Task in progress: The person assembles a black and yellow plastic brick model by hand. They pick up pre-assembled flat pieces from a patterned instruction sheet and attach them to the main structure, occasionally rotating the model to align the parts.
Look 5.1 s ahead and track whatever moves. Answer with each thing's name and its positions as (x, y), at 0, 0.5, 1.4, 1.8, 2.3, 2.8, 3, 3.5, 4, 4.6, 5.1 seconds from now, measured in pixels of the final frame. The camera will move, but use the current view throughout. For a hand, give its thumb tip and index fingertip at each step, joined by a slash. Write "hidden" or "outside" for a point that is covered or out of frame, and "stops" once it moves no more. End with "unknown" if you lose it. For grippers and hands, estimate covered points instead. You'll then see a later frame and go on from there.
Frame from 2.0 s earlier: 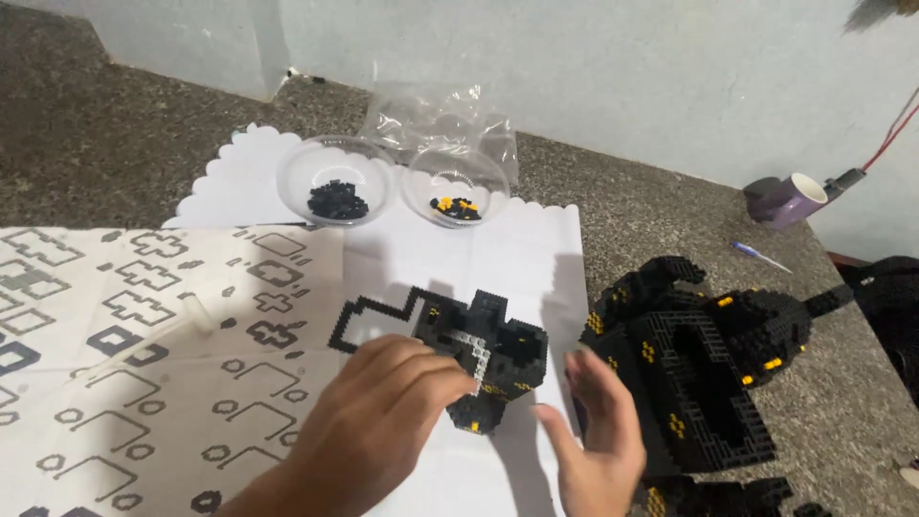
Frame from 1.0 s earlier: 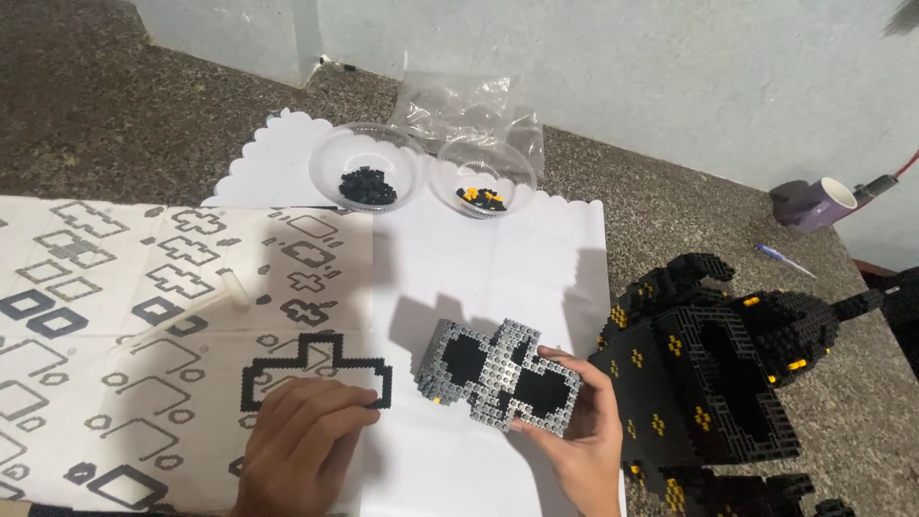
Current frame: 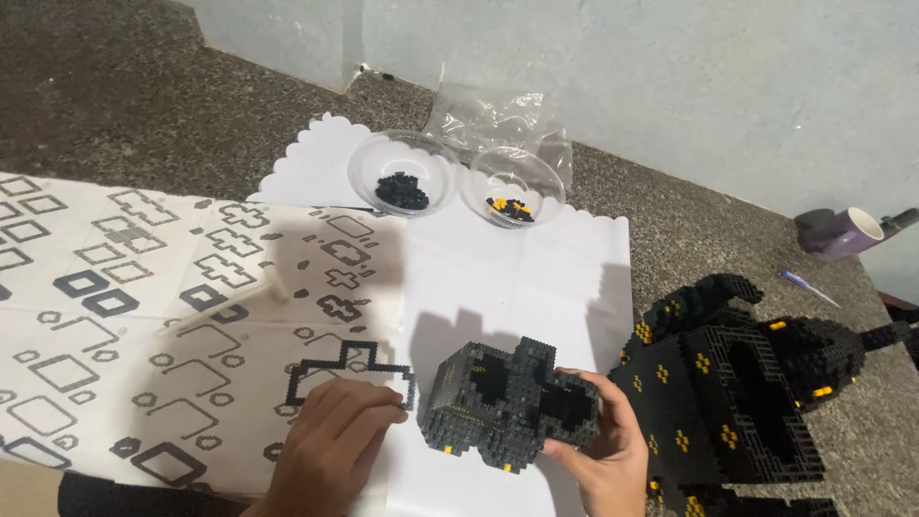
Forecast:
black and yellow brick legs model: (508, 402) (502, 397) (501, 393) (495, 392) (496, 390) (494, 392) (494, 391) (490, 389) (481, 336) (458, 321) (464, 321)
left hand: (394, 417)/(399, 419) (399, 410)/(409, 396) (384, 406)/(396, 399) (382, 405)/(396, 404) (380, 406)/(396, 405) (377, 410)/(399, 404) (378, 410)/(398, 404) (385, 404)/(399, 403) (382, 407)/(396, 404) (377, 402)/(393, 402) (383, 399)/(391, 401)
right hand: (541, 438)/(581, 377) (536, 427)/(572, 367) (512, 431)/(512, 420) (505, 430)/(512, 417) (509, 429)/(516, 411) (502, 425)/(514, 404) (503, 426)/(512, 408) (495, 421)/(512, 408) (491, 366)/(514, 351) (468, 353)/(490, 331) (470, 355)/(549, 298)

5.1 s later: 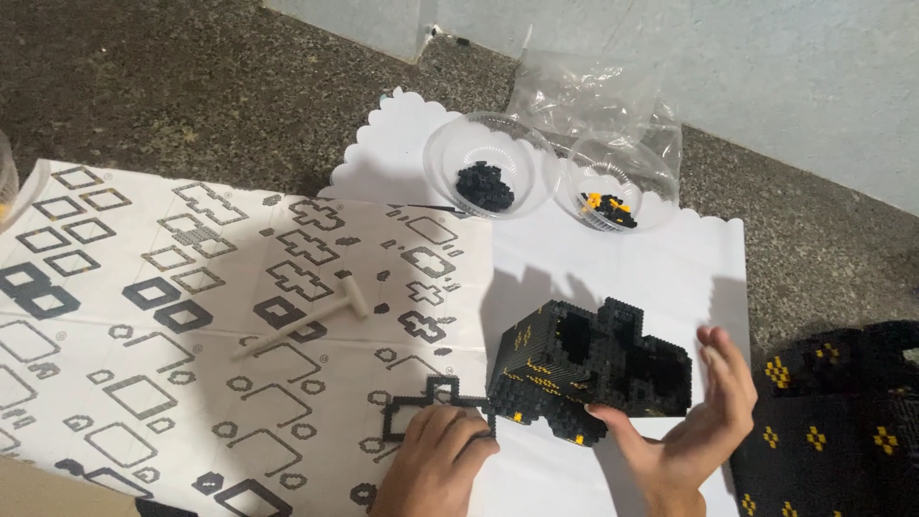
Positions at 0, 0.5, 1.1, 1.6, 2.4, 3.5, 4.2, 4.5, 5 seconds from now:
black and yellow brick legs model: (589, 369) (589, 364) (598, 369) (594, 366) (576, 365) (573, 364) (596, 375) (607, 371) (607, 371)
left hand: (482, 445)/(491, 448) (512, 407)/(505, 321) (545, 380)/(555, 307) (544, 373)/(549, 303) (432, 373)/(421, 334) (455, 425)/(437, 361) (581, 440)/(524, 300) (581, 388)/(554, 295) (585, 388)/(547, 299)
right hand: (596, 410)/(715, 357) (592, 402)/(712, 329) (598, 411)/(706, 346) (591, 406)/(656, 332) (596, 389)/(609, 366) (597, 400)/(602, 372) (587, 399)/(601, 351) (586, 399)/(603, 353) (594, 399)/(607, 355)

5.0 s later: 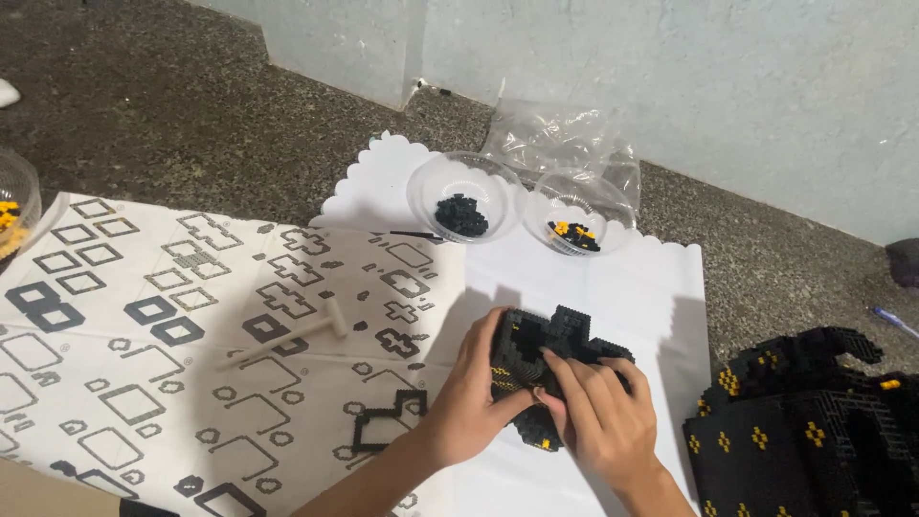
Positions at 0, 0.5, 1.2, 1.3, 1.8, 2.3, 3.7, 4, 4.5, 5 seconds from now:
black and yellow brick legs model: (556, 372) (560, 368) (560, 368) (558, 368) (554, 373) (560, 394) (571, 435) (571, 442) (551, 422) (555, 403)
left hand: (538, 388)/(504, 308) (540, 392)/(503, 318) (537, 394)/(502, 321) (538, 397)/(502, 322) (539, 409)/(502, 337) (530, 400)/(536, 329) (590, 390)/(584, 394) (601, 388)/(593, 401) (594, 385)/(594, 379) (587, 342)/(600, 339)
right hand: (539, 393)/(551, 354) (546, 393)/(555, 361) (547, 395)/(549, 357) (550, 398)/(547, 359) (548, 411)/(547, 372) (559, 427)/(599, 351) (555, 451)/(589, 402) (559, 453)/(591, 398) (568, 444)/(588, 379) (569, 418)/(590, 374)

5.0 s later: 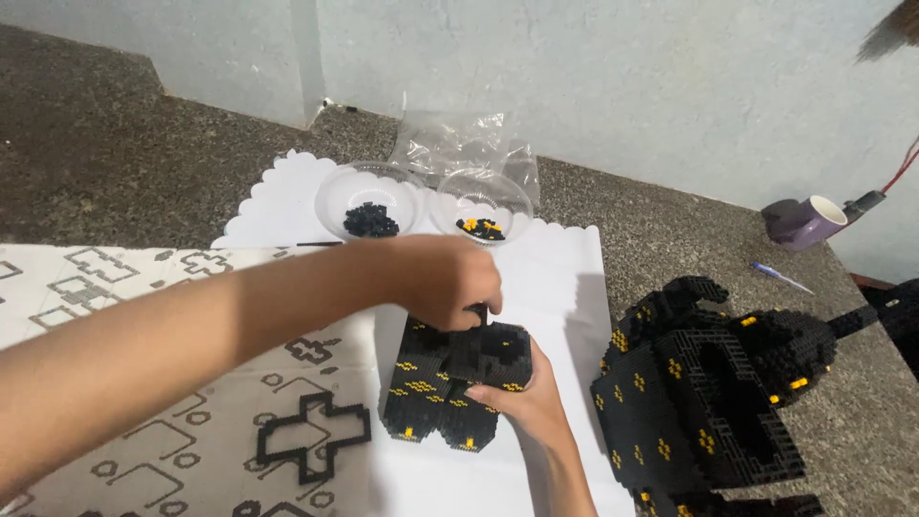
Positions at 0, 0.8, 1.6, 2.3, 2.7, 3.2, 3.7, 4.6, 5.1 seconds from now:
black and yellow brick legs model: (454, 376) (457, 375) (463, 360) (465, 357) (459, 352) (453, 345) (452, 338) (476, 359) (482, 366)
left hand: (474, 317)/(490, 313) (473, 309)/(457, 304) (445, 367)/(444, 372) (450, 368)/(469, 372) (500, 380)/(490, 373) (486, 377)/(479, 388) (490, 391)/(475, 396) (466, 420)/(470, 414) (459, 411)/(449, 425)
right hand: (467, 387)/(486, 347) (470, 378)/(487, 338) (460, 382)/(486, 345) (455, 382)/(485, 344) (472, 383)/(485, 349) (461, 387)/(484, 363) (470, 383)/(492, 352) (420, 408)/(462, 354) unknown

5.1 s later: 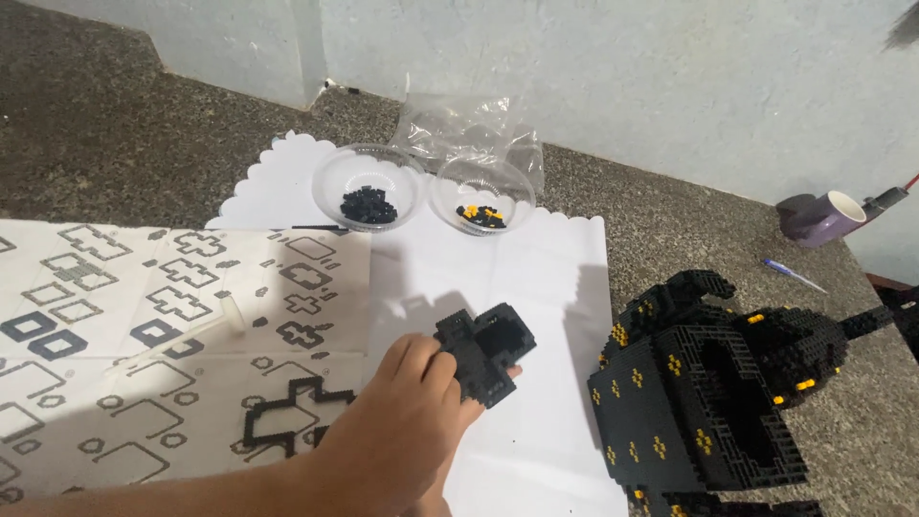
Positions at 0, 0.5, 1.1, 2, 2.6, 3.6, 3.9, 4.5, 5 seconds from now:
black and yellow brick legs model: (471, 359) (472, 363) (474, 366) (478, 381) (479, 371) (478, 360) stops
left hand: (446, 404)/(435, 418) (428, 404)/(415, 402) (430, 393)/(420, 404) (421, 398)/(434, 394) (420, 390)/(426, 393) (430, 368)/(437, 378) (427, 369)/(431, 383) (418, 369)/(430, 385) (410, 371)/(428, 387)

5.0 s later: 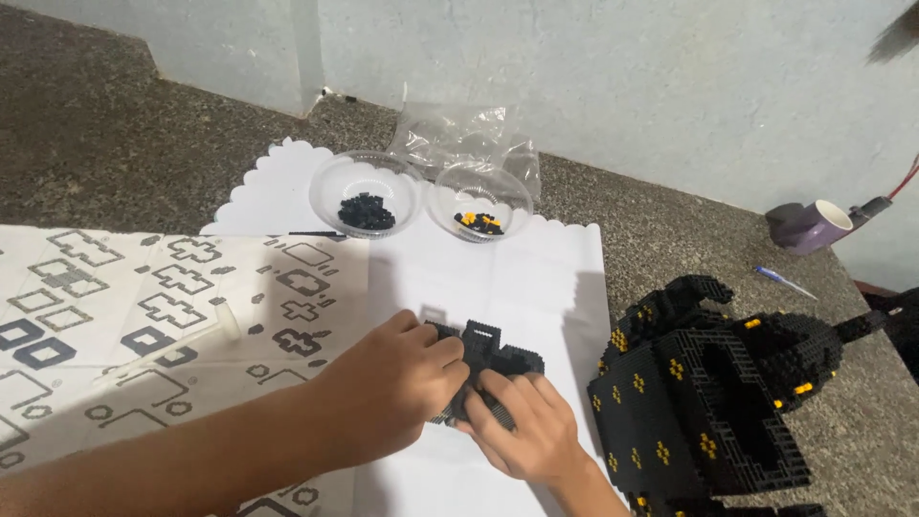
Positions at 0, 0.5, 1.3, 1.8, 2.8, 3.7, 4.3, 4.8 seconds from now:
black and yellow brick legs model: (478, 371) (479, 377) (471, 373) (473, 379) (471, 382) (469, 387) (456, 371) (458, 374)
left hand: (407, 380)/(426, 396) (436, 394)/(461, 383) (492, 423)/(493, 375) (486, 428)/(494, 374) (481, 421)/(492, 387) (458, 434)/(472, 382) (442, 403)/(428, 398) (459, 417)/(459, 412)
right hand: (459, 424)/(472, 398) (495, 419)/(522, 358) (478, 415)/(527, 347) (472, 425)/(532, 339) (451, 429)/(512, 364) (464, 458)/(534, 355) (442, 438)/(494, 360) (415, 453)/(510, 367)

